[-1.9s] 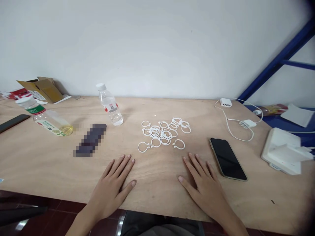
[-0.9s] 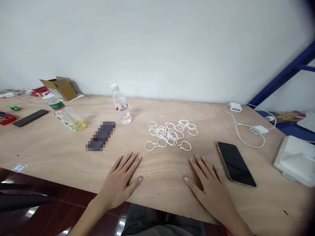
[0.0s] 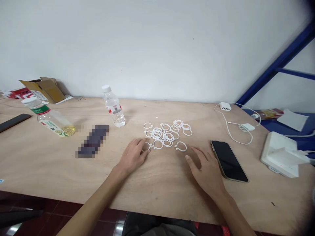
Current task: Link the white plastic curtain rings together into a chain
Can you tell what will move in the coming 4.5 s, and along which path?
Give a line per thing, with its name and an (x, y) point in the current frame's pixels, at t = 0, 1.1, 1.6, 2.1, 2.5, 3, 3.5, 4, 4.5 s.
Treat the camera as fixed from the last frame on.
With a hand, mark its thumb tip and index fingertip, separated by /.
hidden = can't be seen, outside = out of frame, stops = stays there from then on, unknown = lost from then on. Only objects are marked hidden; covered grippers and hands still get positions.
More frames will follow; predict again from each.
white plastic curtain ring: (146, 147) (157, 151) (159, 150) (154, 150) (156, 150) (153, 153) (154, 163) stops
white plastic curtain ring: (157, 144) (157, 144) (157, 144) (157, 144) (157, 144) (157, 144) (158, 144) (163, 140) (158, 145)
left hand: (149, 149)/(149, 140) (155, 147)/(163, 152) (159, 151)/(163, 150) (158, 153)/(158, 146) (157, 149)/(157, 153) (159, 158)/(160, 156) (155, 150)/(156, 147) (161, 146)/(160, 133) (162, 148)/(163, 142)
right hand: (187, 156)/(189, 148) (178, 137)/(174, 141) (207, 143)/(208, 144) (161, 146)/(157, 145) (160, 146)/(158, 151) (160, 146)/(160, 152) (161, 150)/(157, 147) (166, 141)/(164, 143) (165, 142)/(162, 145)

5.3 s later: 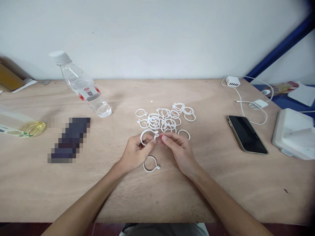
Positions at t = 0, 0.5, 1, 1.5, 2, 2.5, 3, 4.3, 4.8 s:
white plastic curtain ring: (148, 138) (153, 144) (151, 148) (155, 151) (153, 147) stops
white plastic curtain ring: (184, 135) (184, 135) (184, 135) (184, 136) (168, 141) (157, 144) (156, 145) (156, 154) (156, 154)
left hand: (156, 140)/(155, 148) (162, 147)/(158, 133) (157, 146)/(151, 152) (157, 150)/(156, 150) (161, 153)/(164, 136) (164, 150)/(166, 146) (161, 148)/(162, 137) (161, 154)/(151, 159) (159, 154)/(154, 156)
right hand: (161, 137)/(158, 136) (162, 135)/(160, 140) (158, 140)/(157, 147) (183, 137)/(185, 135) (167, 137)/(168, 141) (167, 135)/(164, 137) (164, 136)/(161, 138) (158, 144)/(160, 152) (171, 136)/(172, 133)

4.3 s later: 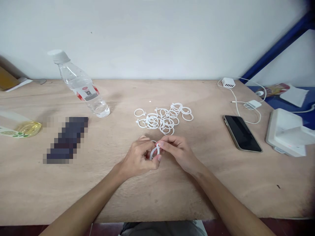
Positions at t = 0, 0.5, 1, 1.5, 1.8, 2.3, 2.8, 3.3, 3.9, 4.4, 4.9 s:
white plastic curtain ring: (166, 130) (166, 130) (171, 126) (165, 129) (161, 133) (154, 139) (156, 143) (154, 147) (151, 145) hidden hidden
white plastic curtain ring: hidden hidden hidden hidden hidden hidden (163, 130) (165, 132) (174, 126) (156, 139) (156, 147)
left hand: (160, 153)/(150, 158) (158, 153)/(153, 155) (159, 156)/(162, 147) (157, 142)/(159, 129) (155, 139)/(157, 130) (158, 141)/(157, 131) (160, 146)/(163, 137) (160, 148)/(162, 140) (159, 145)/(160, 139) (162, 144)/(158, 143) (161, 149)/(159, 149)
right hand: (157, 142)/(159, 151) (169, 135)/(170, 132) (175, 124)/(174, 128) (170, 127)/(171, 133) (167, 133)/(167, 139) (159, 143)/(157, 143) (162, 136)/(161, 141) (165, 137)/(164, 137) (178, 122)/(180, 128) (157, 144)/(153, 147) (163, 136)/(159, 142)

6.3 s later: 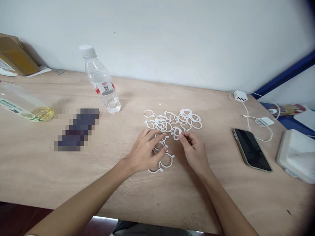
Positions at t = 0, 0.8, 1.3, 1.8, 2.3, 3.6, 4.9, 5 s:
white plastic curtain ring: (178, 134) (185, 132) (182, 135) (179, 136) (177, 136) (188, 135) (162, 145) (162, 146)
white plastic curtain ring: (176, 132) (184, 131) (180, 132) (178, 135) (175, 134) (188, 133) stops
left hand: (165, 147)/(168, 136) (165, 147)/(169, 137) (165, 147)/(168, 138) (165, 147)/(168, 139) (166, 147)/(168, 138) (166, 147)/(169, 140) (170, 149)/(171, 143) (170, 149)/(170, 143)
right hand: (179, 134)/(178, 137) (184, 135)/(182, 136) (185, 132)/(185, 129) (181, 137)/(176, 134) (177, 140)/(174, 135) (184, 136)/(184, 128) (172, 141)/(169, 145) (172, 141)/(170, 145)

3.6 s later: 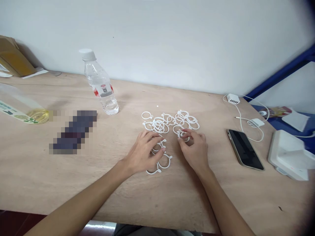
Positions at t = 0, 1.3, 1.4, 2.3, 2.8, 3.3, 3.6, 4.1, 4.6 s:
white plastic curtain ring: (185, 136) (160, 146) (160, 147) (158, 143) hidden hidden hidden hidden hidden
white plastic curtain ring: (178, 130) (178, 130) (178, 130) (170, 135) (163, 143) (162, 146) (163, 145) (161, 146) (159, 144)
left hand: (164, 148)/(166, 141) (168, 150)/(169, 144) (167, 150)/(168, 144) (169, 157)/(165, 135) (169, 150)/(167, 139) (163, 148)/(166, 140) (169, 154)/(166, 142) (166, 148)/(169, 146) (164, 148)/(166, 142)
right hand: (181, 137)/(181, 130) (170, 142)/(167, 145) (170, 142)/(167, 146) (173, 137)/(172, 140) (169, 144)/(166, 147) (171, 140)/(170, 153) (171, 141)/(171, 152) (172, 143)/(170, 150) (171, 139)/(167, 145)

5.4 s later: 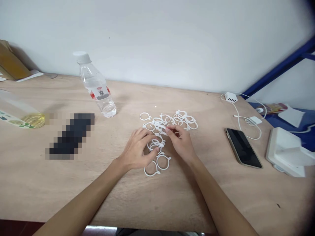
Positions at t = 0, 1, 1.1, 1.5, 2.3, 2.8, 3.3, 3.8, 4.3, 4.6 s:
white plastic curtain ring: (155, 144) (153, 140) (154, 139) (160, 139) (156, 142) (150, 137) (150, 138) hidden hidden hidden
white plastic curtain ring: (161, 129) (181, 122) (182, 121) (190, 121) (182, 120) (181, 123) (155, 135) (156, 140) stops
left hand: (157, 148)/(160, 140) (154, 140)/(156, 137) (154, 139)/(156, 137) (159, 146)/(163, 139) (157, 144)/(158, 144) (153, 139)/(152, 142) (157, 139)/(156, 132) (160, 142)/(162, 133) (159, 142)/(161, 136) (154, 135)/(159, 132)
right hand: (166, 128)/(165, 129) (186, 121)/(185, 120) (188, 120)/(187, 119) (187, 120)/(186, 119) (188, 120)/(191, 117) (185, 122)/(188, 117) (156, 143)/(161, 140) (163, 132)/(158, 135) (163, 131)/(162, 140) (163, 130)/(161, 136)

